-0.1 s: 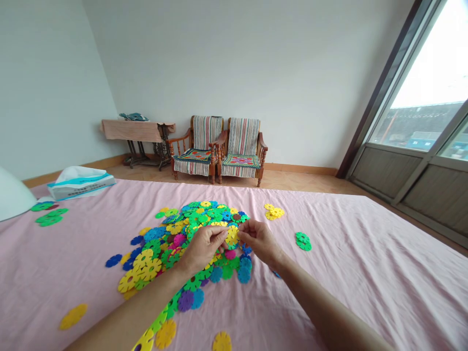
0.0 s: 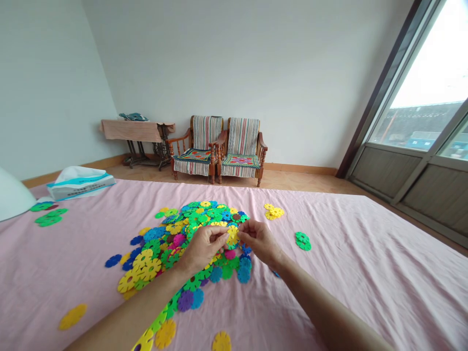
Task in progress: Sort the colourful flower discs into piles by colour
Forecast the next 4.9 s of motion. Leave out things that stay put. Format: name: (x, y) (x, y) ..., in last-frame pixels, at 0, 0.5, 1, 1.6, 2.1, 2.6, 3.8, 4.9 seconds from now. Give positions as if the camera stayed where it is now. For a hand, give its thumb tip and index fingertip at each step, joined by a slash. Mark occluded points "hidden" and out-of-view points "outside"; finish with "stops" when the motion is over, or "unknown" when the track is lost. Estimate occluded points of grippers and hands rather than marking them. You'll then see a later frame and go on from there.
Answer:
yellow flower disc: (233, 235) (229, 239) (261, 219) (270, 215) (268, 217) (268, 217) (268, 217) hidden
left hand: (231, 236)/(233, 239) (227, 240)/(227, 246) (221, 241)/(231, 237) outside/(217, 297) (170, 347)/(198, 297) (204, 269)/(216, 232) (209, 220)/(214, 207) (211, 230)/(215, 226)
right hand: (237, 235)/(241, 235) (233, 238)/(237, 239) (263, 218)/(266, 219) (270, 221)/(272, 223) outside/(194, 317) (212, 267)/(205, 250) (218, 250)/(218, 252) (284, 215)/(282, 216)

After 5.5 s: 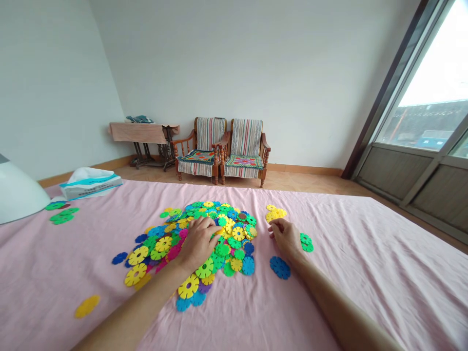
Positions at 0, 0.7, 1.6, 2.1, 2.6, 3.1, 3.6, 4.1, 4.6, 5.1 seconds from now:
left hand: (221, 234)/(223, 233) (213, 226)/(215, 228) unknown
right hand: (273, 226)/(269, 225) (272, 227)/(268, 227) (272, 228)/(267, 227) (272, 229)/(267, 228) (272, 229)/(267, 228) (266, 230)/(260, 228) (241, 243)/(231, 238) (276, 215)/(274, 216) (266, 224)/(261, 223) (261, 231)/(257, 235)

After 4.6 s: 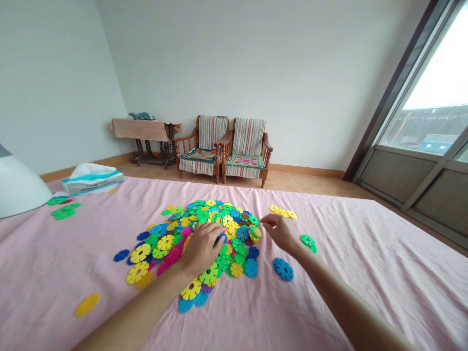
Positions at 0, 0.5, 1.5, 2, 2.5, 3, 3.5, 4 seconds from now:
yellow flower disc: (255, 234) (257, 232) (256, 236) (259, 240) (257, 242) (256, 243) (258, 234) (275, 219)
left hand: (224, 237)/(229, 232) (224, 236)/(229, 232) (217, 230)/(220, 231) stops
right hand: (269, 224)/(264, 223) (264, 232)/(260, 235) (256, 233)/(252, 234) (262, 250)/(258, 238) (262, 250)/(259, 240) (261, 249)/(259, 241) (263, 237)/(262, 241) (290, 218)/(287, 219)

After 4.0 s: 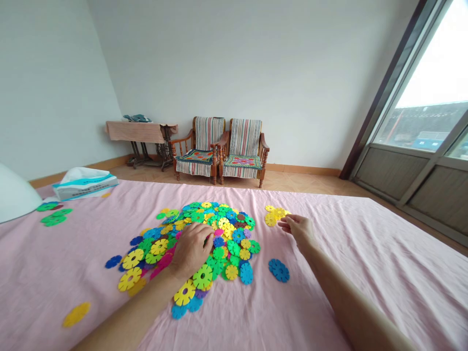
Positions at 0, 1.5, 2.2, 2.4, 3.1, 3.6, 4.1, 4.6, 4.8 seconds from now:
green flower disc: (254, 247) (254, 247) (258, 248) (259, 247) (269, 234) (311, 240) (314, 241) (316, 243) (318, 244)
right hand: (286, 218)/(283, 219) (271, 215)/(268, 215) (258, 254)/(257, 244) (259, 254)/(259, 244) (273, 230)/(271, 233) (314, 233)/(313, 238) (302, 250)/(297, 238) (287, 237)/(282, 236) (254, 249)/(246, 238)

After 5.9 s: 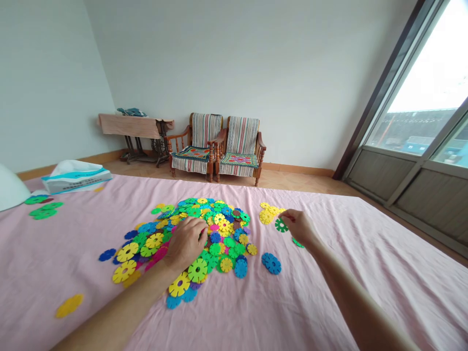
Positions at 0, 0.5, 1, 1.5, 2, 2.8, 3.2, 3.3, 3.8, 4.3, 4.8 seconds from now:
green flower disc: (282, 224) (312, 247) (313, 247) (313, 247) (313, 247) hidden hidden hidden hidden hidden hidden
green flower disc: hidden hidden hidden hidden (241, 220) (313, 245) (311, 245) (310, 245) (310, 245) (310, 245) hidden
green flower disc: hidden hidden hidden hidden hidden hidden hidden hidden hidden (233, 215) (260, 221)
left hand: (207, 229)/(210, 230) (207, 228)/(209, 229) (231, 255)/(232, 242) (225, 241)/(225, 236) (220, 239)/(222, 237) stops
right hand: (284, 219)/(278, 220) (296, 227)/(293, 230) (251, 253)/(243, 243) (254, 231)/(246, 227) (246, 224)/(242, 221) (310, 236)/(310, 242) (272, 231)/(266, 230) (262, 232)/(256, 225) (239, 217)/(237, 214) (239, 221)/(236, 216) (264, 218)/(264, 218)

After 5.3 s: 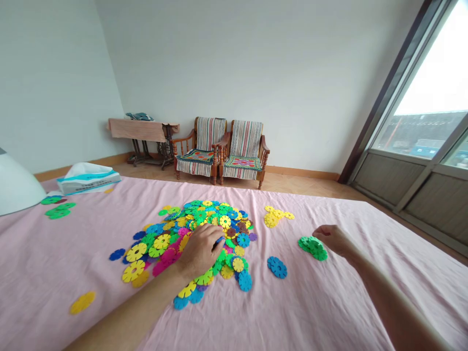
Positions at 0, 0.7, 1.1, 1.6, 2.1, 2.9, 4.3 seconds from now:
yellow flower disc: hidden (225, 223) (227, 222) (279, 214) stops
left hand: (224, 239)/(228, 238) (215, 235)/(217, 237) (215, 235)/(217, 237) (215, 234)/(217, 237) (215, 234)/(217, 236) (215, 234)/(218, 236) (218, 231)/(220, 224)
right hand: (313, 234)/(314, 240) (231, 225)/(230, 220) (230, 224)/(228, 220) (280, 209)/(281, 210) (248, 217)/(246, 213) (258, 213)/(256, 213) (233, 231)/(223, 231)

